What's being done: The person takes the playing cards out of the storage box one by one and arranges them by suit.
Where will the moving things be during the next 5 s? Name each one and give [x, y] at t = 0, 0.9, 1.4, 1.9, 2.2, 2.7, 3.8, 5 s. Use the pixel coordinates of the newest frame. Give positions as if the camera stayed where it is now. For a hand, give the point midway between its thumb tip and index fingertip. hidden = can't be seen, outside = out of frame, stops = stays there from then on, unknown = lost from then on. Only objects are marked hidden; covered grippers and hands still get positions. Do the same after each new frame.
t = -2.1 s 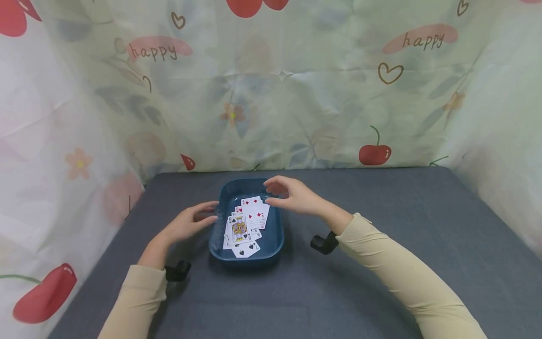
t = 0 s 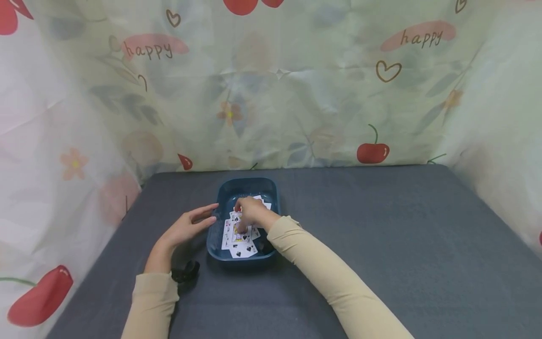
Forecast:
king of spades card: [240, 227] [245, 206] [295, 192] [309, 200] [310, 203] stops
right hand: [239, 219] [247, 187] [295, 173] [311, 183] [312, 187] [309, 184] [239, 192] [249, 205]

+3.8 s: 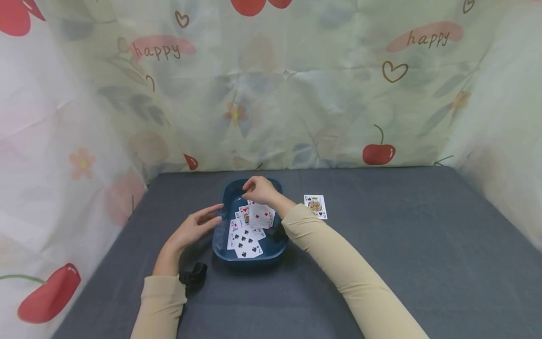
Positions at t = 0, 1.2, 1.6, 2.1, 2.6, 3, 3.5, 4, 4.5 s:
four of diamonds card: [260, 213] [255, 211] [253, 210] [249, 204] [263, 193] [294, 193] [331, 195] [347, 202] [346, 205]
right hand: [245, 192] [255, 205] [254, 206] [252, 196] [268, 186] [299, 186] [335, 190] [350, 196] [351, 198]

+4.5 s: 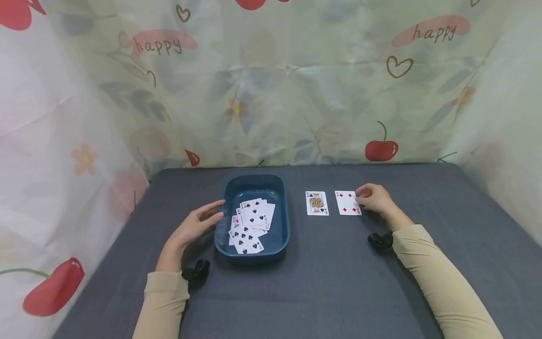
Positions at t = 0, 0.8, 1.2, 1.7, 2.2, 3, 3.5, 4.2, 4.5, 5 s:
five of spades card: [254, 214] [254, 214] [254, 214] [254, 214] [254, 214] [254, 214] [253, 202] [262, 196] [275, 194] [294, 192]
right hand: [353, 195] [294, 183] [259, 186] [240, 194] [247, 201] [250, 202] [251, 188] [262, 182] [274, 180] [293, 179]

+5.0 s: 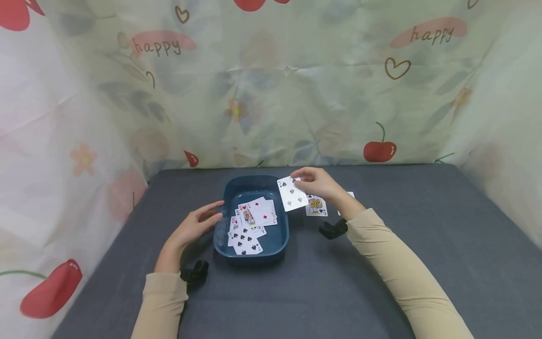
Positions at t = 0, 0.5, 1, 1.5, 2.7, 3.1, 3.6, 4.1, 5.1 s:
five of spades card: [293, 193] [313, 196] [318, 200] [316, 203] stops
right hand: [292, 180] [314, 183] [319, 189] [318, 192] [291, 184] [261, 190] [236, 201] [235, 211] [242, 226]

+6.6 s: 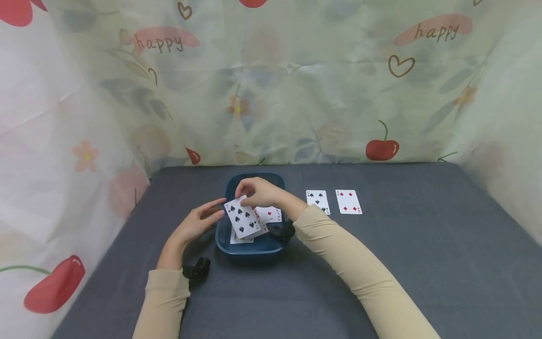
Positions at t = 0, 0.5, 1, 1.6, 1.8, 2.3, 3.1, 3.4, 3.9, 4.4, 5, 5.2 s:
seven of spades card: [242, 218] [262, 206] [291, 199] [320, 198] stops
right hand: [241, 200] [263, 189] [292, 183] [321, 183] [322, 184] [319, 188] [319, 188] [312, 183] [285, 182] [256, 182] [249, 188] [252, 189]

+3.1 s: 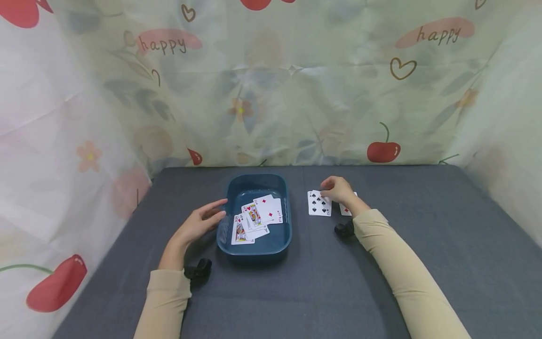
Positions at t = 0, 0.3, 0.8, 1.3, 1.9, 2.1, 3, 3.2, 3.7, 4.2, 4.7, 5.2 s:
two of diamonds card: [267, 209] [267, 209] [267, 209] [267, 209] [267, 209] [267, 209] [265, 212] [262, 211] [257, 210] [251, 205] [248, 200] [268, 195]
right hand: [320, 189] [313, 184] [287, 183] [258, 183] [250, 189] [254, 190] [258, 202] [258, 203] [257, 205] [249, 194] [248, 194] [268, 190]

